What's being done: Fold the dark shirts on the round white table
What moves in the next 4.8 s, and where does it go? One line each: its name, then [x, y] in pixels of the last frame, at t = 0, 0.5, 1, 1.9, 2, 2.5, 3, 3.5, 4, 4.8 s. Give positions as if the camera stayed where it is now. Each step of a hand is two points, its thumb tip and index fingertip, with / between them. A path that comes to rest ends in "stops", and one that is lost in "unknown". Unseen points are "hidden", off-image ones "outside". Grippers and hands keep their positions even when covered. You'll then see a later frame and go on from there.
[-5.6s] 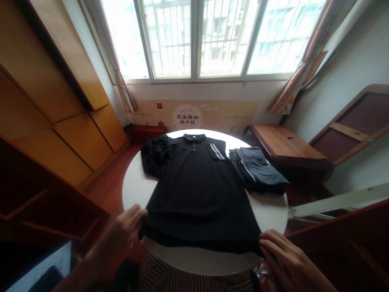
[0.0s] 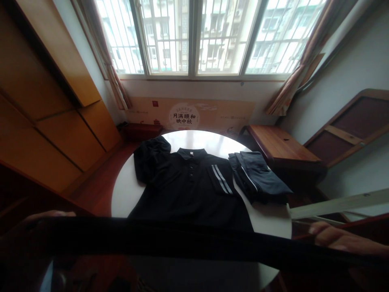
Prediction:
black polo shirt with striped sleeve: hidden hidden [191, 210] [190, 199] [191, 188] [192, 188] [192, 204] stops
crumpled black garment: [149, 157] [149, 157] [149, 157] [149, 157] [149, 157] [149, 157] [149, 157] [152, 155] [135, 161] [135, 171]

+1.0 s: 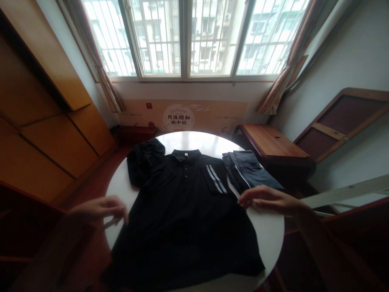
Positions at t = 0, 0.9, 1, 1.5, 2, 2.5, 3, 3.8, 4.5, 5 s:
black polo shirt with striped sleeve: [185, 213] [185, 201] [186, 189] [187, 190] [187, 206] [187, 206] [187, 206] [187, 206] [188, 191] [187, 185]
crumpled black garment: [143, 160] [143, 160] [143, 160] [143, 160] [143, 160] [145, 159] [128, 166] [128, 175] [124, 175] [124, 175]
left hand: [126, 211]/[125, 226] [172, 148]/[172, 148] [175, 145]/[174, 142] [170, 216]/[171, 201] [148, 208]/[149, 210] [139, 162]/[135, 160] [125, 159]/[116, 157] [127, 170]/[132, 166] [182, 160]/[180, 153] unknown
right hand: [249, 204]/[239, 207] [209, 153]/[209, 151] [206, 148]/[206, 145] [217, 205]/[214, 187] unknown

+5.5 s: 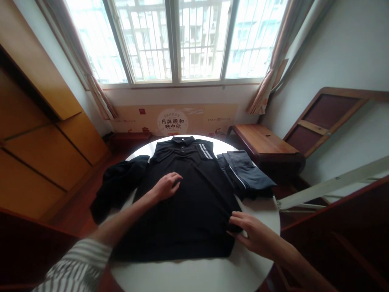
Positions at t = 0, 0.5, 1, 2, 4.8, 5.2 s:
black polo shirt with striped sleeve: [184, 193] [188, 194] [188, 195] [186, 197] [213, 199] [212, 198]
left hand: [179, 183]/[183, 179] [137, 244]/[150, 238] [113, 253]/[127, 245] [115, 260]/[116, 259] [194, 148]/[188, 147] [195, 153]/[192, 152]
right hand: [230, 232]/[230, 230] [264, 248]/[256, 251] [260, 250]/[256, 261] [216, 254]/[213, 243] [246, 231]/[252, 213] [248, 232]/[240, 218]

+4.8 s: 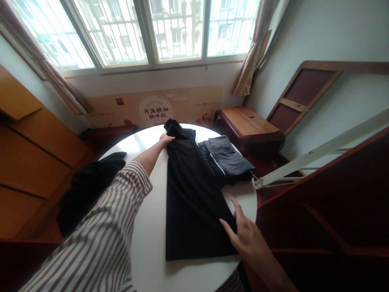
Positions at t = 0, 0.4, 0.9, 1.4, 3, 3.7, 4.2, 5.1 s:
black polo shirt with striped sleeve: [193, 191] [191, 190] [191, 189] [190, 190] [183, 189] [178, 191] stops
left hand: [175, 138]/[169, 138] [173, 144]/[171, 144] [169, 254]/[162, 252] [169, 252]/[164, 255] [180, 135]/[172, 128] [173, 132]/[168, 128] [185, 136]/[183, 139] [172, 137]/[168, 134]
right hand: [224, 218]/[231, 198] [225, 219]/[219, 206] [225, 217]/[219, 204] [226, 217]/[220, 204] [173, 178]/[177, 168] [186, 170]/[187, 163] [191, 170]/[191, 161] [166, 203]/[164, 183]

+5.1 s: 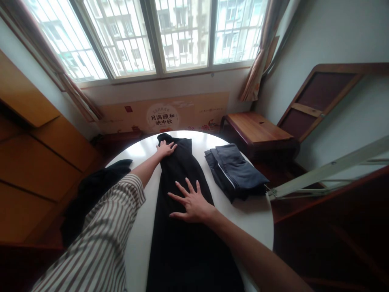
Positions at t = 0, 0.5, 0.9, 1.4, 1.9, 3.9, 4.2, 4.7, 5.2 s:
black polo shirt with striped sleeve: [185, 201] [186, 200] [183, 204] [181, 208] [180, 210] [185, 203] [186, 203] [184, 202] [181, 204]
left hand: [177, 144]/[173, 141] [178, 144]/[175, 141] [181, 146]/[179, 143] outside/[164, 281] outside [158, 178]/[172, 174] [158, 179]/[172, 174] [157, 180]/[173, 173] [159, 182]/[172, 173]
right hand: [170, 217]/[169, 194] [148, 245]/[152, 210] outside/[152, 274] outside/[208, 261] [233, 282]/[211, 270] [152, 204]/[156, 200] [153, 205]/[156, 206] [147, 239]/[156, 234] [140, 270]/[148, 260]

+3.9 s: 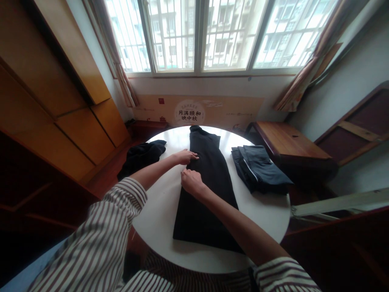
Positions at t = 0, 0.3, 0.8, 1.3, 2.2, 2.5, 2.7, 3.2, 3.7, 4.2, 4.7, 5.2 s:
black polo shirt with striped sleeve: [208, 185] [209, 185] [208, 183] [207, 183] [206, 186] [206, 195] [208, 184] [204, 163] [205, 165] [204, 164] [204, 162] [208, 175]
left hand: [188, 160]/[199, 160] [187, 160]/[199, 160] [186, 162]/[200, 160] [189, 163]/[200, 159] [169, 234]/[177, 235] [163, 230]/[169, 233] [178, 157]/[182, 163] [184, 132]/[185, 138] [199, 147]/[201, 143] [191, 142]/[187, 136] [196, 155]/[193, 154] [186, 149]/[180, 141]
right hand: [183, 176]/[185, 175] [183, 178]/[184, 180] [178, 199]/[183, 199] [174, 214]/[178, 211] [251, 252]/[233, 248] [271, 252]/[257, 238] [242, 171]/[237, 167] [216, 131]/[214, 133] [200, 151]/[201, 146] [212, 153]/[218, 148] [213, 158]/[216, 158] [229, 152]/[237, 146]

